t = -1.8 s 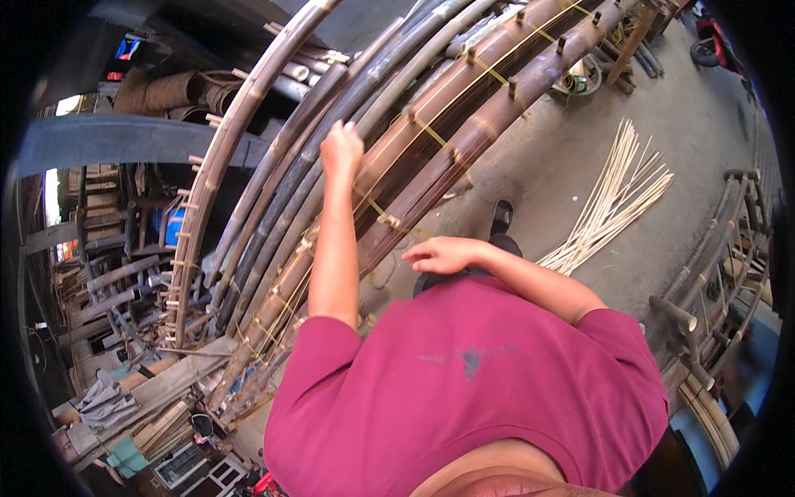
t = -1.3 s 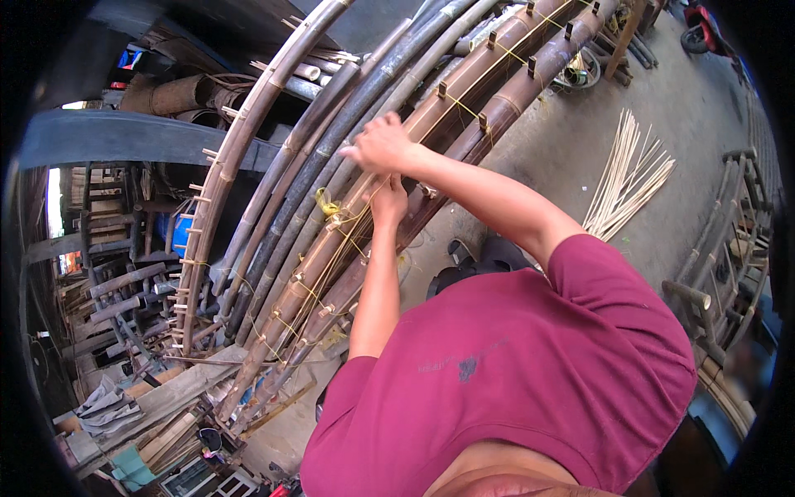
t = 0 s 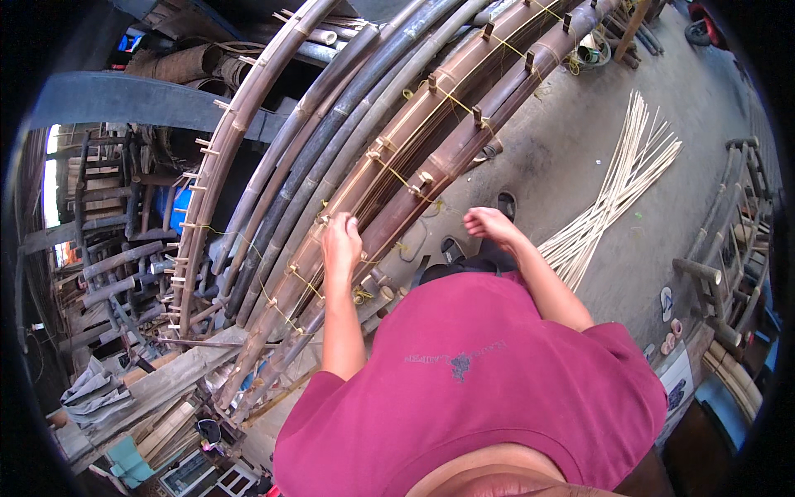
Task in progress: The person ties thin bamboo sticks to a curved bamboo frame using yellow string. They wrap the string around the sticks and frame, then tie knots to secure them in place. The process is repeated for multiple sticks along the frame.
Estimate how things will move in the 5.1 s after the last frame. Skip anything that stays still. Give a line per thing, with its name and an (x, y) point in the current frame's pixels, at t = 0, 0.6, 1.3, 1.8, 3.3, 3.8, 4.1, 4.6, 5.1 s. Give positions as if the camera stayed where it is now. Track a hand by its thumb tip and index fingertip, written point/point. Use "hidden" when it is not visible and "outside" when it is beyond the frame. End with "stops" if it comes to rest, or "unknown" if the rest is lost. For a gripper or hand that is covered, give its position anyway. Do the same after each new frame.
yellow string: (286, 317) (286, 317) (286, 317) (286, 317) (286, 317) (286, 317) (286, 317) (286, 317) (300, 295)
yellow string: (307, 283) (307, 283) (307, 283) (307, 283) (350, 225) (308, 271) (291, 277) (309, 283) (311, 285)
yellow string: (345, 236) (340, 220) (390, 173) (338, 240) stops
left hand: (356, 220)/(347, 214) (383, 174)/(374, 164) (346, 127)/(351, 129) (337, 232)/(334, 229) (292, 204)/(298, 204) (321, 273)/(316, 266) (310, 275)/(313, 269) (277, 231)/(276, 231) (302, 312)/(298, 304)
right hand: (473, 212)/(467, 220) (330, 179)/(343, 167) (422, 247)/(439, 241) (381, 267)/(374, 273) (397, 297)/(400, 289) (269, 310)/(278, 302) (255, 278)/(274, 284) (337, 332)/(351, 333) (315, 309)/(308, 314)

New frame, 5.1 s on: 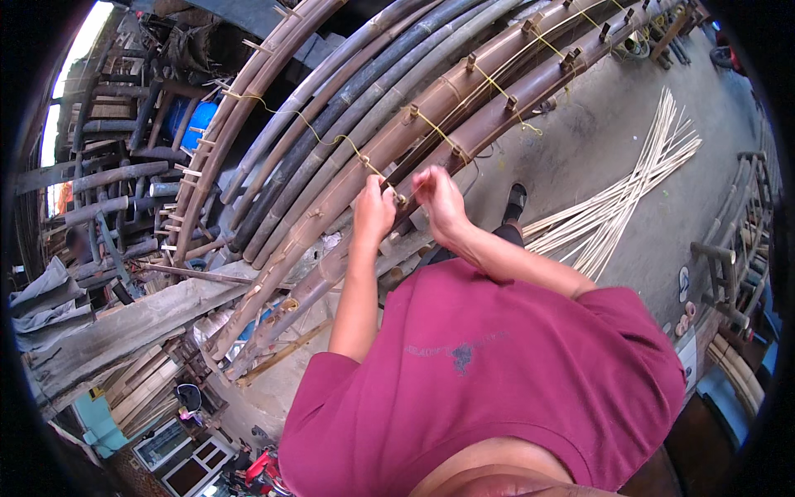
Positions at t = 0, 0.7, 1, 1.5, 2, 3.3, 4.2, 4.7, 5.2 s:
yellow string: (492, 82) (492, 82) (492, 82) (492, 82) (517, 96) (505, 89) (505, 84) (501, 91) (496, 89)
left hand: (389, 189)/(383, 181) (375, 173)/(383, 176) (351, 131)/(352, 136) (465, 102)/(470, 94) (523, 127)/(527, 116) (510, 139)/(509, 136) (511, 128)/(512, 127) (515, 127)/(513, 127) (524, 121)/(520, 129)
right hand: (427, 172)/(415, 179) (416, 249)/(433, 245) (506, 181)/(506, 199) (516, 147)/(517, 142) (540, 145)/(539, 160) (521, 136)/(517, 139) (520, 129)/(521, 129) (521, 124)/(527, 124) (525, 119)/(529, 119)

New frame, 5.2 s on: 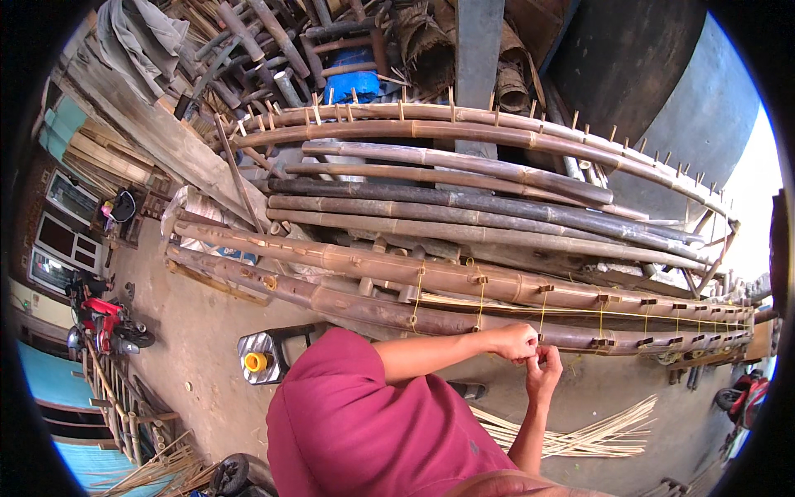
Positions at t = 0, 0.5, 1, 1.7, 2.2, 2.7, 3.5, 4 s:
yellow string: (542, 321) (542, 320) (544, 317) (535, 312) (519, 310) (520, 312) (517, 318) (515, 296)
left hand: (534, 353)/(526, 355) (539, 352)/(535, 357) (538, 350)/(535, 353) (539, 356)/(539, 350) (531, 357)/(533, 352) (532, 357)/(534, 352) (514, 365)/(510, 365) (535, 409)/(529, 408)
right hand: (536, 353)/(538, 355) (541, 354)/(540, 358) (542, 352)/(541, 353) (542, 361)/(545, 358) (534, 361)/(540, 360) (534, 359)/(538, 356) (546, 348)/(543, 351) (516, 383)/(514, 386)

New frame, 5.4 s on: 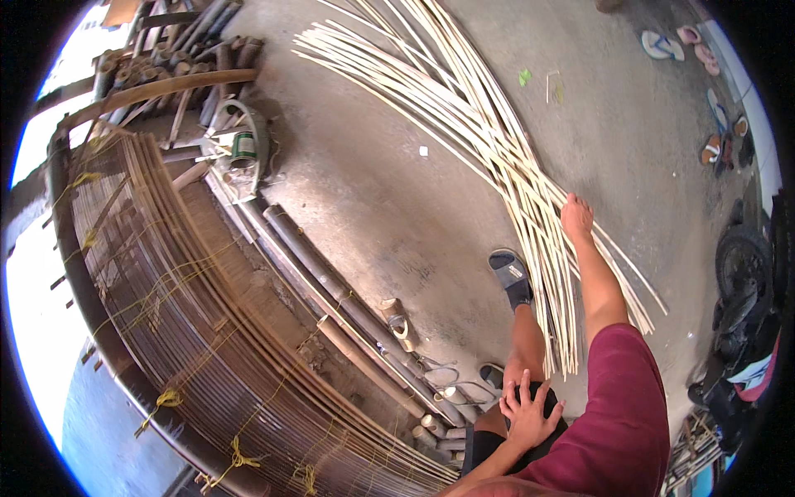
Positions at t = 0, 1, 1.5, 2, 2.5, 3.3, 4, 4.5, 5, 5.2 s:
thin bamboo stick: (547, 189) outside (236, 414) (74, 438) (58, 382) (53, 374) (53, 361) (99, 356) (172, 401) (208, 419)
yellow string: hidden hidden hidden hidden (47, 198) (47, 198) (47, 198) (49, 202) (54, 184) (51, 190)
left hand: (564, 402)/(550, 379) outside outside (64, 337)/(67, 333) (67, 253)/(72, 253) (68, 238)/(73, 238) (81, 257)/(88, 260) (70, 186)/(75, 193) (56, 195)/(61, 191) (49, 230)/(51, 223)
right hand: (566, 203)/(568, 196) outside (204, 443)/(214, 441) (65, 179)/(77, 181) (72, 160)/(80, 161) (60, 273)/(67, 260) (45, 215)/(51, 205) (27, 246)/(31, 251) (44, 165)/(50, 152) (45, 167)/(52, 149)

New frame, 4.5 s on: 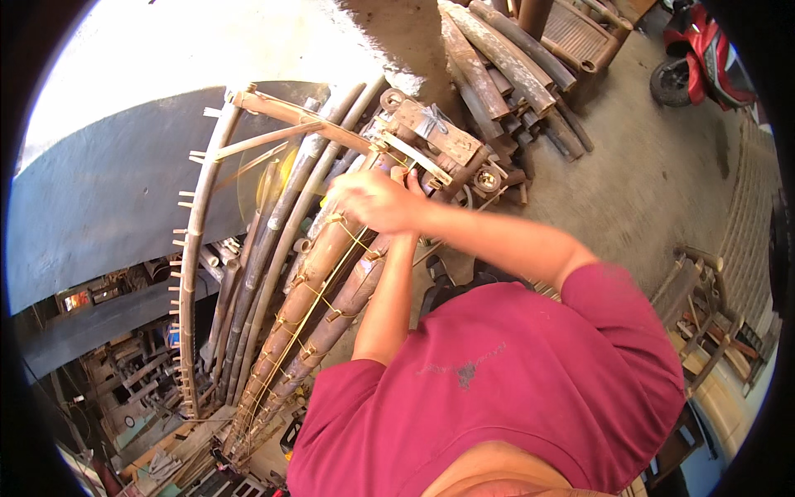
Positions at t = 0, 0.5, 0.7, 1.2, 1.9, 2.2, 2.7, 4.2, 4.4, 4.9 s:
thin bamboo stick: (298, 331) (290, 344) (283, 346) (283, 346) (278, 361) (274, 355) (274, 355) (274, 355) (273, 362) (266, 378)
yellow string: (395, 168) (421, 180) (413, 170) (415, 152) (415, 152) (415, 152) hidden hidden hidden hidden
yellow string: (318, 294) (318, 294) (319, 294) (322, 292) (321, 321) (319, 299) stops
yellow string: hidden hidden hidden hidden (271, 375) (271, 375) (271, 375) (284, 360) (274, 381) (269, 388)
left hand: (413, 174)/(402, 175) (404, 171)/(408, 174) (337, 106)/(349, 104) (284, 255)/(278, 249) (320, 287)/(324, 283) (262, 248)/(271, 245) (290, 320)/(290, 316) (235, 341)/(236, 334) (284, 349)/(281, 342) (279, 354)/(281, 350)
right hand: (335, 204)/(331, 215) (456, 238)/(468, 233) (453, 234)/(472, 235) (375, 335)/(375, 332) (330, 351)/(341, 340) (348, 344)/(361, 342) (334, 343)/(326, 349) (324, 366)/(316, 367) (295, 362)/(291, 364) (285, 397)/(299, 393)

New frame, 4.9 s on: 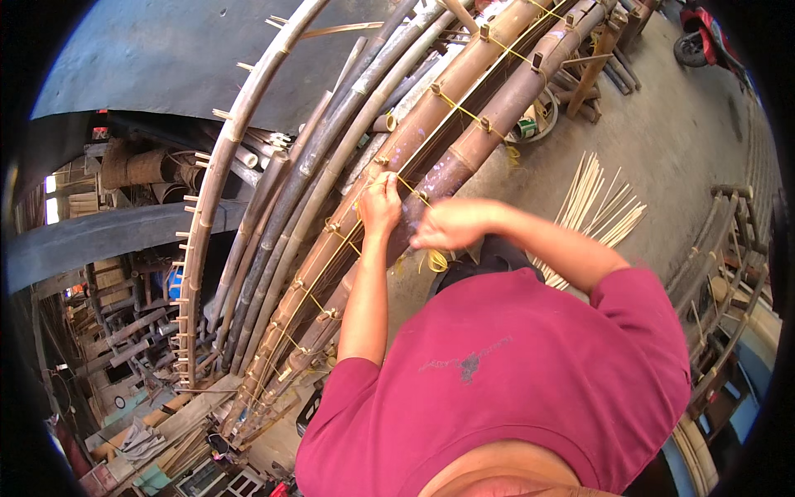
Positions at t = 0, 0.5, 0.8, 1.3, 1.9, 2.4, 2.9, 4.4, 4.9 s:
thin bamboo stick: (335, 255) (357, 222) (357, 222) (353, 228) (351, 228) (354, 229) (354, 225) (340, 240) (341, 247)
yellow string: (345, 241) (347, 244) (348, 246) (342, 253) (321, 272) (354, 243) (348, 242) stops
yellow string: hidden hidden hidden (303, 305) (303, 305) (311, 297) (318, 291) (324, 276) (324, 276)
left hand: (396, 176)/(394, 177) (364, 130)/(363, 133) (341, 221)/(339, 218) (349, 230)/(351, 225) (347, 233)/(349, 231) (318, 182)/(319, 179) (323, 285)/(316, 273) (299, 316)/(291, 307) (287, 318)/(290, 314)
right hand: (411, 231)/(432, 231) (573, 198)/(552, 186) (414, 245)/(394, 259) (295, 224)/(310, 215) (354, 322)/(370, 314) (566, 268)/(558, 268) (318, 297)/(312, 304) (250, 361)/(256, 361) (310, 374)/(323, 368)

